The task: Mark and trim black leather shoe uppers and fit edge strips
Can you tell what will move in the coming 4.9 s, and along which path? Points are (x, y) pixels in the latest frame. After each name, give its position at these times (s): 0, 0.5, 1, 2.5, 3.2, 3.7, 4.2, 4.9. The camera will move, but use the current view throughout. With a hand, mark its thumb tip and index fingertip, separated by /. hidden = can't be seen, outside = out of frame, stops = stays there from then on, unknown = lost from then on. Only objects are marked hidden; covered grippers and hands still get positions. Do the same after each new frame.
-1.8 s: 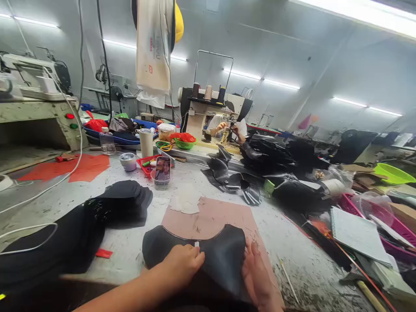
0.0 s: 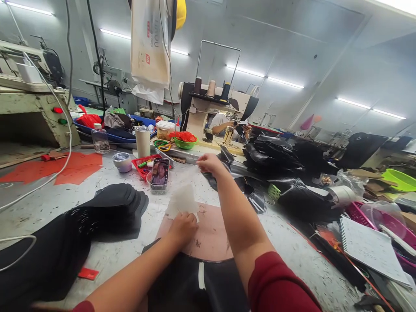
white reinforcement patch: (187, 176) (215, 211) (217, 226) (226, 233) (213, 219) (215, 225) (245, 208) (217, 222)
left hand: (194, 225)/(194, 226) (197, 199)/(195, 204) (210, 204)/(201, 208) (216, 237)/(209, 240) (209, 226)/(203, 228) (214, 233)/(204, 237) (154, 220)/(144, 224) (205, 212)/(200, 218)
right hand: (195, 165)/(196, 164) (235, 206)/(231, 205) (240, 223)/(231, 222) (250, 225)/(247, 228) (244, 231)/(241, 230) (236, 231)/(232, 237) (254, 217)/(259, 226) (228, 230)/(227, 231)

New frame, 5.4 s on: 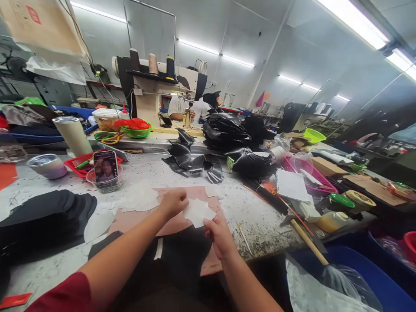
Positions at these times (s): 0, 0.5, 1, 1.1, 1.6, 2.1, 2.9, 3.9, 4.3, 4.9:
white reinforcement patch: (199, 212) (230, 219) (222, 222) (221, 220) (216, 220) (231, 234) (206, 234) (203, 231) (202, 231) (200, 239)
white reinforcement patch: hidden hidden (180, 192) (188, 201) (192, 202) (192, 202) (192, 202) (192, 202) (192, 202) (186, 206)
left hand: (183, 201)/(182, 204) (167, 180)/(166, 181) (181, 185)/(174, 190) (181, 187)/(180, 184) (208, 220)/(204, 224) (208, 213)/(201, 221) (201, 233)/(191, 232) (188, 229)/(187, 223) (189, 226)/(188, 226) (136, 273)/(142, 270)
right hand: (202, 220)/(203, 221) (233, 229)/(231, 223) (229, 230)/(232, 220) (225, 231)/(231, 221) (219, 230)/(225, 217) (224, 229)/(223, 227) (217, 242)/(219, 239) (212, 235)/(207, 233) (211, 235)/(204, 234) (191, 203)/(190, 195)

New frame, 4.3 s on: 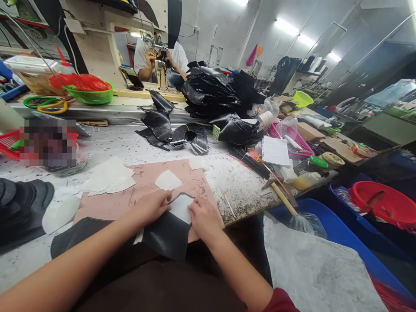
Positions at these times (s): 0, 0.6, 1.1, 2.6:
white reinforcement patch: (181, 208) (180, 216) stops
white reinforcement patch: (168, 180) (163, 185) hidden (70, 261)
left hand: (169, 205)/(167, 205) (107, 263)/(116, 257) (82, 252)/(94, 251) (63, 260)/(60, 260)
right hand: (192, 210)/(186, 209) (170, 181)/(169, 173) (111, 229)/(101, 231) (112, 231)/(118, 229)

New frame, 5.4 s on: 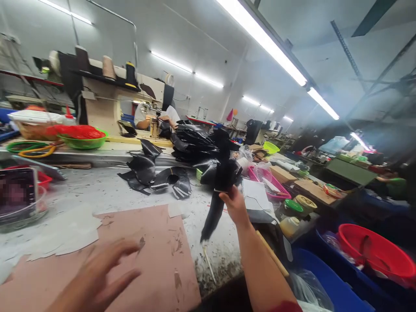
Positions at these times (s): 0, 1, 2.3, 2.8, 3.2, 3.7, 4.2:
bundle of black edge strips: (219, 195) outside (180, 249) (218, 217) (216, 220) (217, 224) hidden
black edge strip: hidden hidden hidden hidden hidden (224, 215) (214, 214)
right hand: (218, 193)/(220, 188) (172, 306)/(172, 311) (177, 268)/(181, 241) (221, 222)/(219, 214) (216, 213)/(217, 213) (226, 204)/(226, 201) (229, 223)/(225, 221)

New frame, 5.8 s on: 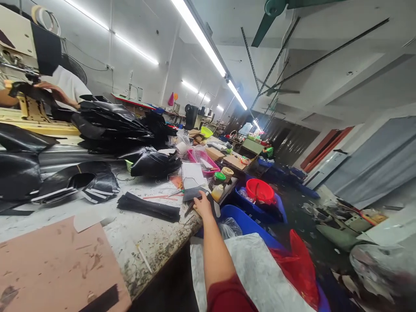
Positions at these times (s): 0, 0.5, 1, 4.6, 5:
black leather shoe upper: (202, 196) (209, 193) (105, 239) outside outside

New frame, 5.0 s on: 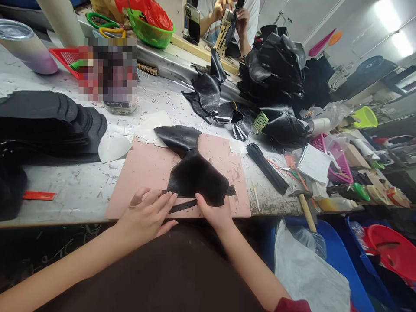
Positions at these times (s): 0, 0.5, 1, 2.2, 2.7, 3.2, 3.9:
black edge strip: (211, 192) (211, 192) (221, 192) hidden hidden (191, 194) (202, 190)
black edge strip: (186, 205) (186, 205) (192, 205) hidden hidden (181, 196) (174, 189)
left hand: (174, 217)/(178, 198) (184, 215)/(181, 196) (188, 220)/(189, 198) (190, 220)/(195, 198) (194, 226)/(198, 198) (193, 213)/(192, 214) (199, 194)/(191, 191)
right hand: (198, 194)/(199, 188) (199, 197)/(200, 192) (203, 199)/(204, 186) (208, 190)/(208, 194) (208, 194)/(208, 183) (207, 191)/(206, 191) (208, 194)/(208, 184)

